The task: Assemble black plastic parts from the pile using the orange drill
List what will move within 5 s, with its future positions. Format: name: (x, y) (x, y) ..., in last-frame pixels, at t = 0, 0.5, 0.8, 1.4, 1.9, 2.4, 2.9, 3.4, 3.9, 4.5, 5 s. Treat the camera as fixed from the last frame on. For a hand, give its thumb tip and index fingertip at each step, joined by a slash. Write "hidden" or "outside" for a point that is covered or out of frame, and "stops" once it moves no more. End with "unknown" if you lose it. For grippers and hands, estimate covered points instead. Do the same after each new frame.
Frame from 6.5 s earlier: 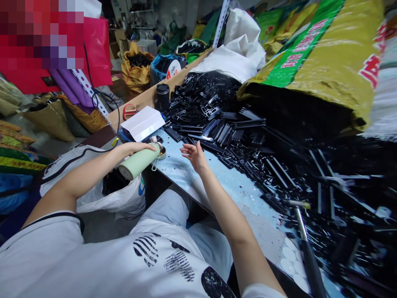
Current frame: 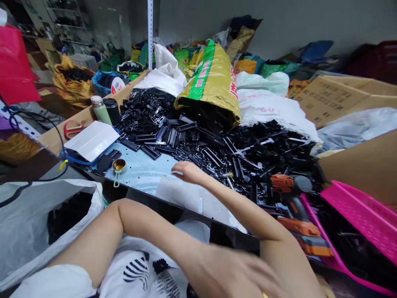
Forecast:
black plastic housing: hidden hidden (151, 134) (187, 188) (190, 190) (191, 187) (188, 198) (184, 189) stops
narrow black plastic insert: hidden hidden hidden (174, 184) (181, 181) (186, 181) hidden hidden hidden hidden hidden
right hand: (172, 175)/(172, 175) (151, 142)/(149, 137) (153, 138)/(152, 132) (188, 191)/(189, 182) (190, 184)/(187, 175) (188, 189)/(189, 176) (244, 147)/(243, 145) (248, 146)/(248, 146) (255, 140)/(255, 141) (253, 144)/(251, 145) (250, 128)/(257, 119)

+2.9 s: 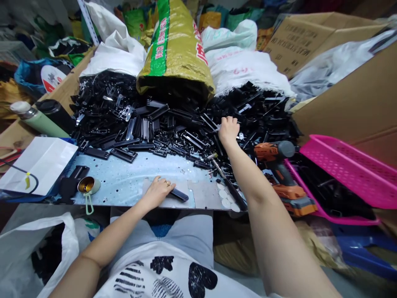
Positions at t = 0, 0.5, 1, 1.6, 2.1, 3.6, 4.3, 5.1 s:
black plastic housing: (177, 195) (171, 187) (166, 186) (169, 187) (168, 186) (151, 186) (165, 186) (167, 186)
long black plastic lever: hidden hidden hidden hidden (229, 91) (183, 193) (187, 194) (187, 194)
left hand: (166, 189)/(174, 185) (161, 187)/(166, 181) (156, 187)/(161, 181) (163, 189)/(168, 182) (166, 188)/(168, 179) (179, 195)/(178, 182) (170, 142)/(172, 141) (154, 183)/(151, 184)
right hand: (222, 123)/(221, 121) (226, 119)/(226, 119) (232, 111)/(232, 112) (231, 116)/(229, 117) (224, 100)/(230, 88) (186, 197)/(191, 192) (185, 143)/(184, 141) (182, 183)/(181, 183)

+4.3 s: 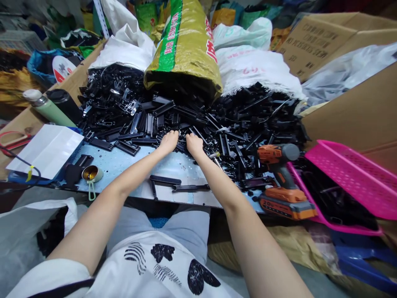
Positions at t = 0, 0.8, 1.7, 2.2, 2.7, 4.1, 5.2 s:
black plastic housing: (166, 180) (168, 180) (180, 223) (177, 148) hidden hidden hidden
long black plastic lever: (191, 188) (191, 188) (193, 225) (180, 179) hidden hidden hidden
black plastic housing: hidden hidden hidden hidden (177, 162) (181, 176) (171, 177)
narrow black plastic insert: hidden hidden hidden hidden hidden (172, 175) (160, 195)
left hand: (173, 137)/(175, 137) (155, 176)/(152, 177) (174, 205)/(168, 204) (177, 188)/(174, 170) (121, 129)/(120, 125) (173, 178)/(176, 169) (164, 180)/(169, 173)
right hand: (188, 139)/(188, 138) (182, 177)/(181, 178) (196, 222)/(196, 215) (176, 153)/(177, 143) (176, 165)/(180, 155) (178, 178)/(176, 166) (233, 122)/(237, 133)

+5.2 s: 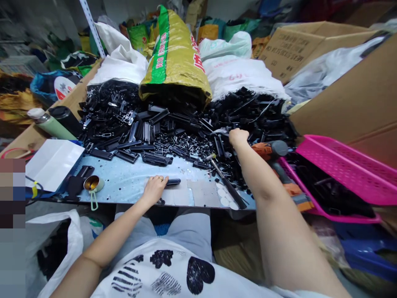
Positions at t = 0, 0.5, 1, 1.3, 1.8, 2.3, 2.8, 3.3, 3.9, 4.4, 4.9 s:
black plastic housing: (171, 182) (154, 186) (160, 172) (169, 185) (155, 185) (170, 186) (170, 186) (170, 186) (166, 185) (166, 185) (157, 185)
long black plastic lever: (222, 132) (177, 172) (179, 188) (180, 192) (177, 187) (186, 189) stops
left hand: (164, 185)/(168, 179) (175, 173)/(178, 176) (164, 178)/(166, 169) (167, 187)/(173, 179) (176, 196)/(173, 186) (189, 155)/(189, 156) (189, 152)/(191, 152) (185, 157)/(185, 158) (151, 177)/(150, 175) (154, 181)/(153, 175) (160, 196)/(158, 197)
right hand: (224, 126)/(229, 136) (181, 182)/(180, 180) (186, 195)/(188, 189) (187, 198)/(190, 194) (184, 193)/(187, 189) (204, 161)/(203, 160) (198, 155)/(199, 153) (183, 179)/(182, 180) (178, 185)/(179, 185) (170, 186)/(166, 178) (157, 192)/(153, 182)

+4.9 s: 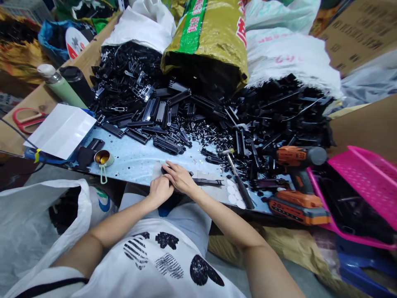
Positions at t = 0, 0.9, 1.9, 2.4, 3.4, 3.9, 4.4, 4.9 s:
black plastic housing: (166, 170) (188, 210) hidden hidden hidden hidden hidden hidden
long black plastic lever: (205, 182) (203, 213) hidden hidden hidden hidden hidden hidden
black plastic housing: hidden hidden (193, 147) (179, 169) (190, 166) (192, 163) (182, 161) (188, 176)
narrow black plastic insert: hidden hidden hidden (165, 143) (179, 165) (184, 164) (175, 161) hidden
left hand: (170, 182)/(166, 181) (186, 212)/(188, 188) (142, 138)/(145, 135) (160, 145)/(159, 139) (179, 166)/(182, 158) (183, 168)/(187, 157) (176, 164)/(179, 153) (180, 174)/(192, 173)
right hand: (168, 177)/(165, 166) (167, 180)/(167, 172) (193, 151)/(188, 148) (182, 173)/(185, 164) (187, 167)/(185, 155) (188, 168)/(187, 153) (180, 166)/(180, 151) (252, 136)/(253, 142)

